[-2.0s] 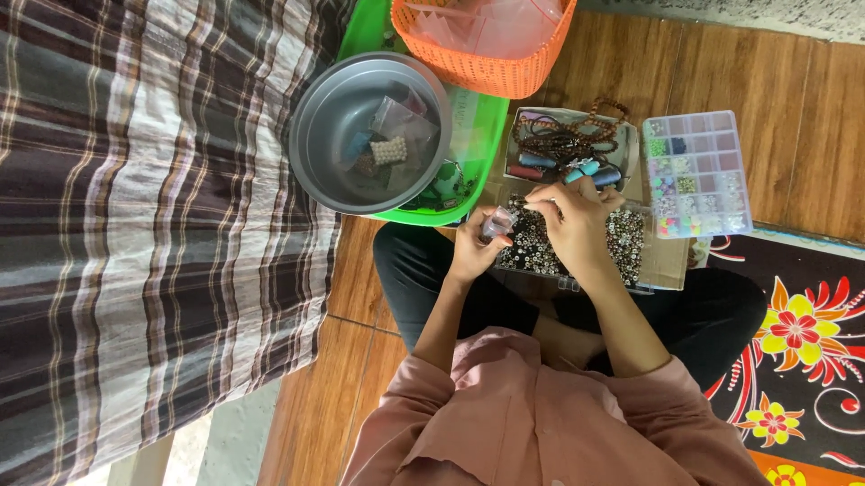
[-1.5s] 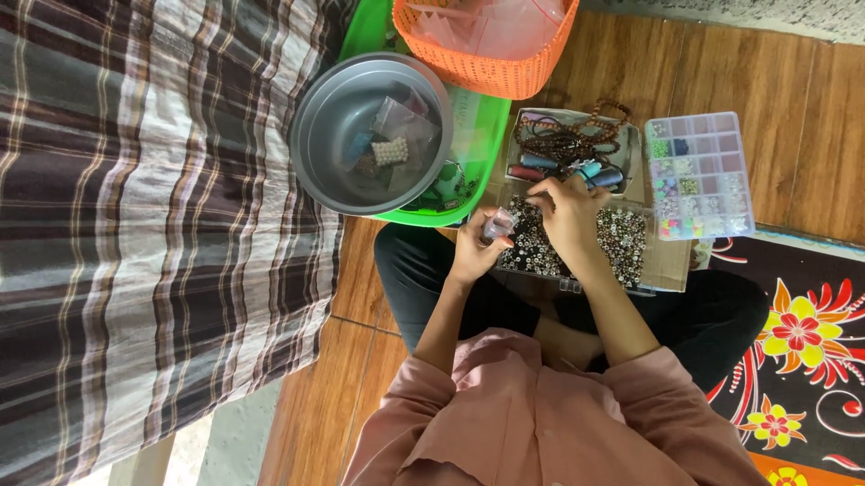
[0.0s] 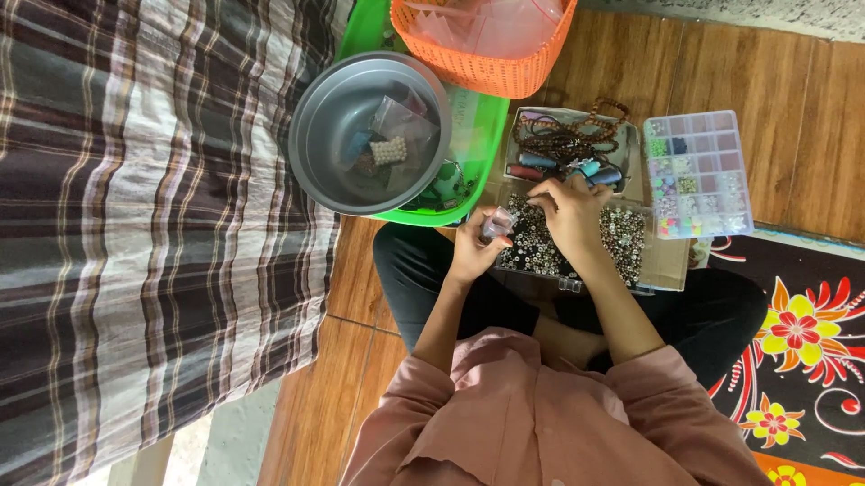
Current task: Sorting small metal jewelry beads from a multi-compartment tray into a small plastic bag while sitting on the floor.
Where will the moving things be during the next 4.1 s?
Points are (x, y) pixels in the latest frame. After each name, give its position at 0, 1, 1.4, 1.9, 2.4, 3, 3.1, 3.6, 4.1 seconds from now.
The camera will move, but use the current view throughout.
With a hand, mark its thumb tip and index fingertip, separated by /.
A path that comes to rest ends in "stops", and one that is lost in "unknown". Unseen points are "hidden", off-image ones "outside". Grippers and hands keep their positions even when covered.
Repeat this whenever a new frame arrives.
right hand: (528, 194)/(534, 194) (532, 196)/(538, 195) (529, 196)/(535, 197) (529, 196)/(534, 194) (531, 195)/(540, 195) (522, 199)/(527, 192) (524, 198)/(528, 196) (526, 198)/(531, 197) (543, 198)/(551, 199)

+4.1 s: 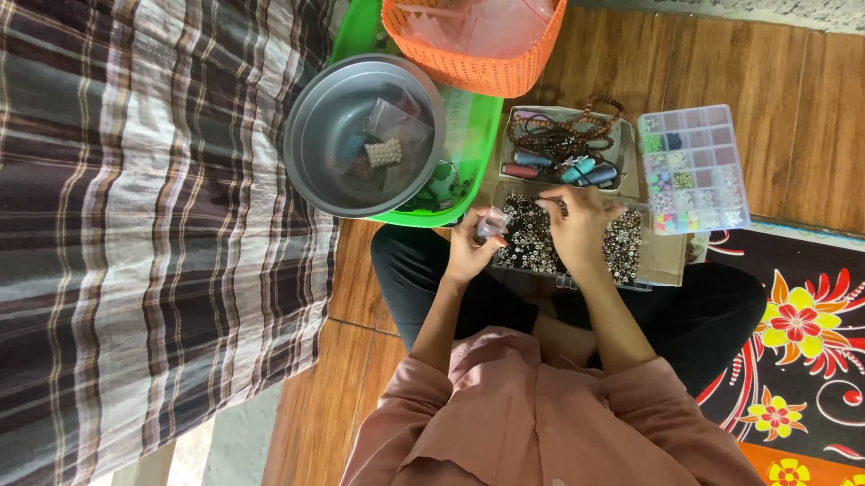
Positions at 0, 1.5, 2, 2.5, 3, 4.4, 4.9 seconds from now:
right hand: (539, 197)/(547, 198) (524, 190)/(529, 192) (529, 193)/(537, 192) (518, 207)/(526, 211) (520, 194)/(523, 194) (521, 196)/(526, 193) (526, 195)/(531, 196)

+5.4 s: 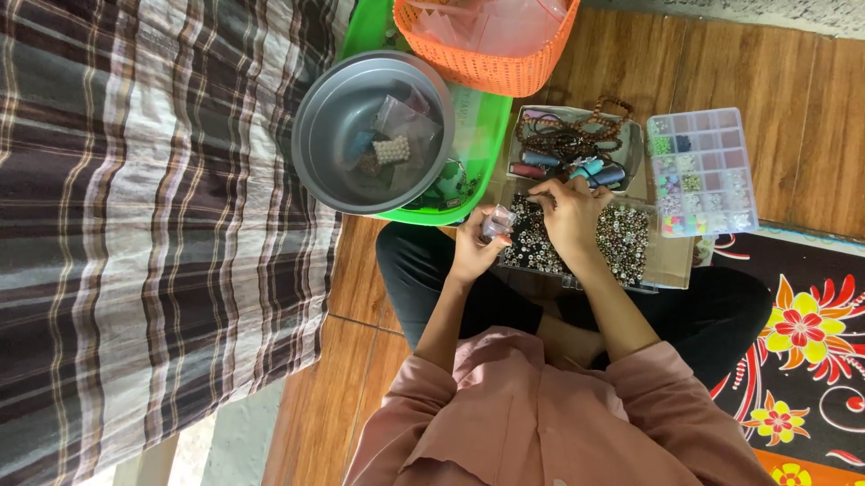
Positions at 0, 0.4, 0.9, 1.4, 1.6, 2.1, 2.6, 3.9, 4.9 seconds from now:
small clear plastic bag: (496, 223) (496, 223) (491, 223) (492, 224) (491, 223) (487, 226) (522, 243) stops
left hand: (518, 242)/(503, 213) (516, 242)/(503, 214) (510, 239)/(500, 213) (509, 238)/(499, 212) (510, 239)/(500, 213) (502, 239)/(495, 216) (539, 263)/(525, 230) (543, 255)/(522, 227) (544, 256)/(524, 228)
right hand: (534, 194)/(537, 194) (529, 193)/(536, 196) (525, 211)/(534, 208) (522, 216)/(529, 217) (527, 212)/(535, 213) (540, 240)/(549, 237) (533, 262)/(542, 256) (555, 250)/(555, 252) (557, 230)/(561, 232)

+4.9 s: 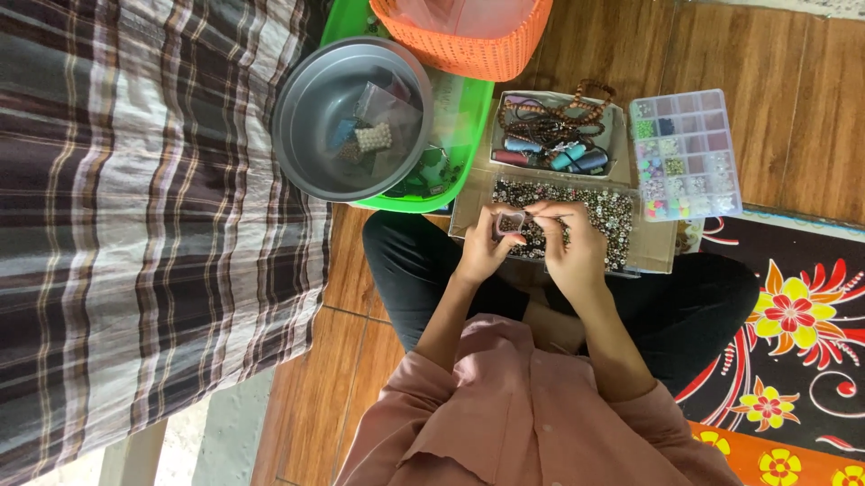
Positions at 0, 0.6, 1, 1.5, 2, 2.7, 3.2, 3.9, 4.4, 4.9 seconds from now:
right hand: (539, 211)/(542, 213) (527, 240)/(530, 237) (548, 215)/(549, 218) (531, 232)/(535, 229) (526, 240)/(529, 238) (553, 208)/(554, 216) (531, 239)/(535, 237) (560, 208)/(562, 215) (536, 247)/(540, 243) (554, 240)/(557, 238)

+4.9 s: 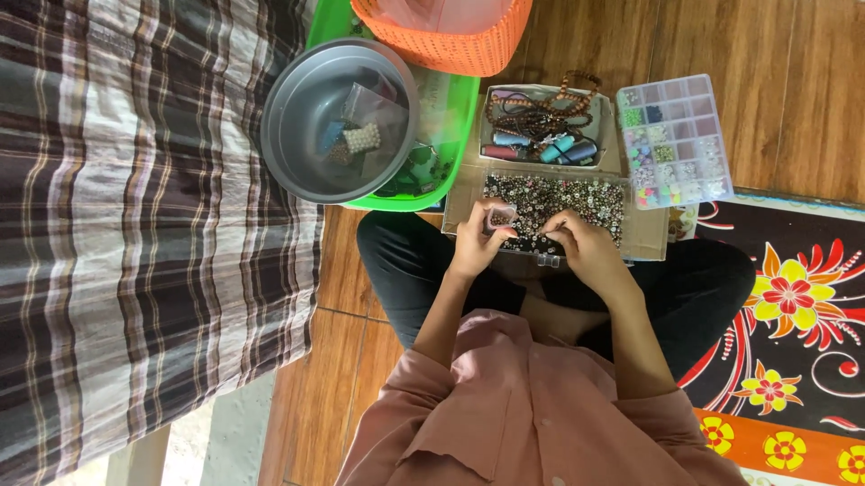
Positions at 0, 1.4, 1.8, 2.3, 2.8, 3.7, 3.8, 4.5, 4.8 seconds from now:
right hand: (548, 232)/(550, 230) (543, 241)/(544, 239) (545, 236)/(545, 234) (528, 202)/(528, 203) (535, 226)/(537, 224) (540, 213)/(543, 214) (543, 221)/(545, 219) (539, 221)/(542, 220) (538, 207)/(538, 211)

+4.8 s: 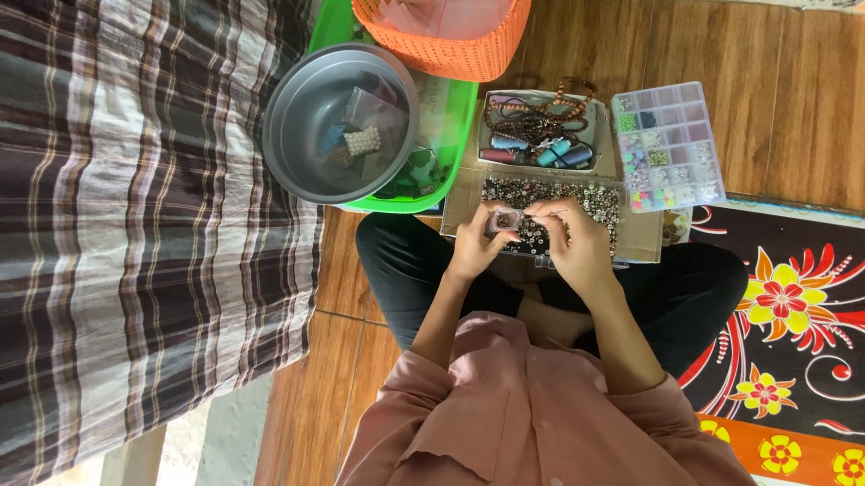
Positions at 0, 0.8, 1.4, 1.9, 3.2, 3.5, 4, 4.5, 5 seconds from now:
small clear plastic bag: (504, 221) (513, 215) (518, 223) (518, 221) (489, 211) (493, 217) (494, 220) (505, 218) (504, 217)
left hand: (524, 238)/(506, 208) (532, 231)/(521, 202) (533, 243)/(520, 211) (534, 241)/(520, 211) (502, 221)/(498, 201) (515, 234)/(506, 208) stops
right hand: (537, 212)/(536, 215) (532, 233)/(534, 230) (557, 209)/(558, 216) (559, 224)/(562, 223) (552, 213)/(554, 213) (536, 214)/(539, 214) (534, 215)/(535, 216) (538, 205)/(538, 205) (542, 212)/(542, 213)

